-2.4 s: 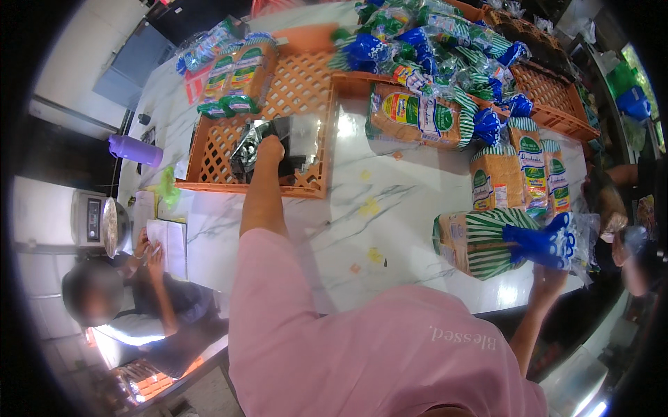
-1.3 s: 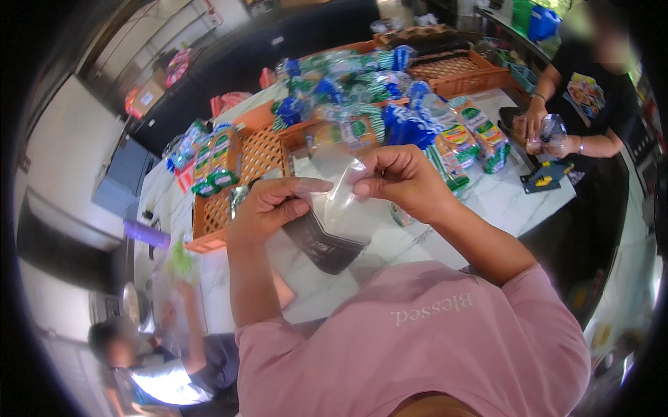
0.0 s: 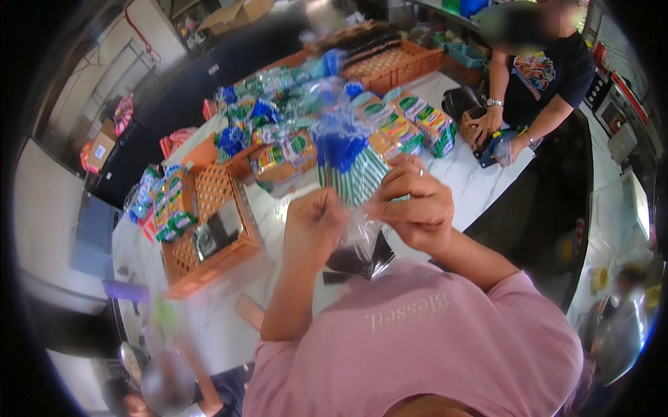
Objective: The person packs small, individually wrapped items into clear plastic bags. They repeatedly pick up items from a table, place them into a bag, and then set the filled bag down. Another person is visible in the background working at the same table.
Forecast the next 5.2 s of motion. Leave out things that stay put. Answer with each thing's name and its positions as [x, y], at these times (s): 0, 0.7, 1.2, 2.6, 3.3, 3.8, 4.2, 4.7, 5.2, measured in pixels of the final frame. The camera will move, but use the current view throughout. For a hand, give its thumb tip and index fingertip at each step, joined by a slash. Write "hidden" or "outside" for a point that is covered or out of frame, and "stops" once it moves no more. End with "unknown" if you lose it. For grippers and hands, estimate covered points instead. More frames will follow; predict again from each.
black and clear printed plastic bag: [358, 248] [367, 243] [358, 227] [370, 222] [391, 234] [371, 215] [360, 215] [383, 214] [350, 213]
left hand: [341, 204]/[334, 221] [333, 201]/[340, 216] [300, 174]/[307, 190] [326, 188]/[311, 175] [340, 301]/[362, 264] [284, 195]/[314, 179] [284, 208]/[317, 171] [302, 206]/[337, 184] [302, 197]/[330, 178]
right hand: [375, 212]/[370, 213] [374, 212]/[371, 201] [391, 213]/[399, 204] [387, 207]/[401, 196] [429, 114]/[414, 147] [407, 108]/[390, 129] [395, 160]/[370, 158] [410, 140]/[379, 143] [412, 163]/[382, 164]

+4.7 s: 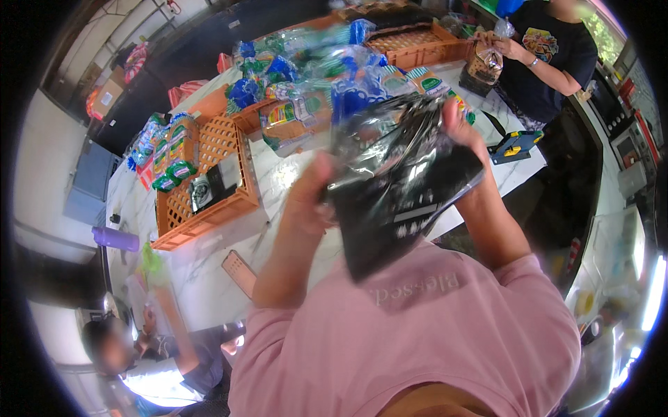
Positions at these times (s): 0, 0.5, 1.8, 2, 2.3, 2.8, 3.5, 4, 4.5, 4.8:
black and clear printed plastic bag: [399, 182] [363, 176] [436, 216] [392, 232] [403, 215] [398, 175] [398, 165] [379, 131] [368, 125] [381, 132]
left hand: [315, 159]/[355, 143] [316, 151]/[349, 136] [358, 187]/[379, 189] [331, 192]/[340, 165] [337, 204]/[348, 194] [360, 136]/[368, 127] [337, 147]/[340, 147] [325, 132]/[331, 133] [330, 147]/[333, 149] [336, 154]/[345, 152]
right hand: [439, 113]/[405, 110] [436, 137]/[405, 132] [494, 135]/[454, 146] [423, 185]/[413, 196] [428, 168]/[430, 148] [394, 112]/[387, 103] [398, 125]/[401, 125] [377, 103]/[374, 102] [388, 114]/[381, 120] [393, 125]/[383, 128]

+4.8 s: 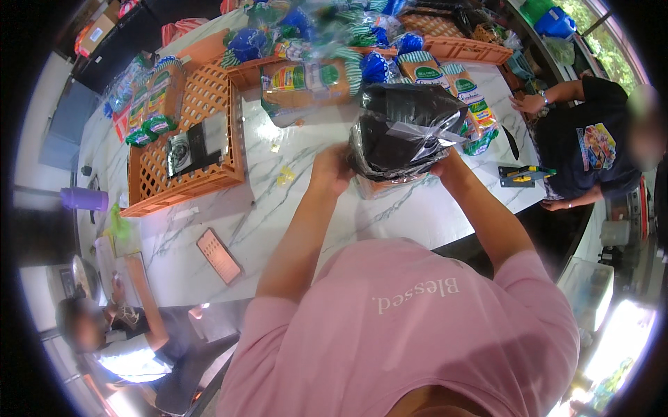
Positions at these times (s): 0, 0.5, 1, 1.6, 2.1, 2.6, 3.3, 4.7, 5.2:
black and clear printed plastic bag: [405, 130] [414, 195] [410, 180] [410, 166] [408, 174] [412, 169] [415, 173] [390, 156] [382, 168]
bread loaf in green-striped wrapper with blue top: [388, 179] [398, 197] [396, 195] [396, 189] [391, 197] [393, 193] [388, 193] [382, 186] [375, 198]
left hand: [347, 143]/[358, 142] [354, 175]/[373, 173] [335, 202]/[349, 196] [347, 168]/[353, 169] [355, 174]/[352, 178] [356, 164]/[362, 162] [347, 170]/[347, 170] [382, 214]/[361, 168] [360, 239]/[345, 194]
right hand: [420, 127]/[408, 126] [437, 173]/[420, 169] [435, 203]/[417, 197] [428, 188]/[414, 179] [414, 183]/[409, 177] [404, 174]/[400, 165] [389, 174]/[389, 165] [374, 218]/[374, 181] [386, 216]/[387, 181]

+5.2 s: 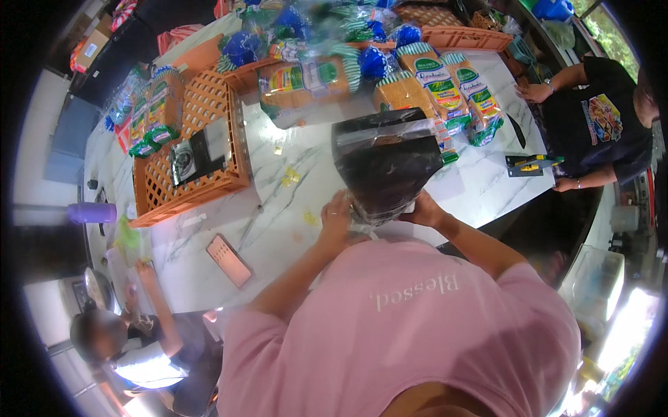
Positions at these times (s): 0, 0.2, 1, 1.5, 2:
black and clear printed plastic bag: [386, 165] [384, 161] [369, 151] [377, 164] [385, 170]
bread loaf in green-striped wrapper with blue top: [381, 196] [383, 189] [378, 205] [377, 122] [381, 118]
left hand: [369, 237]/[351, 193] [386, 229]/[361, 174] [376, 207]/[377, 195] [346, 135]/[341, 123] [372, 150]/[377, 134]
right hand: [393, 212]/[392, 177] [391, 222]/[383, 180] [395, 221]/[391, 194] [394, 137]/[399, 95] [396, 156]/[367, 123]

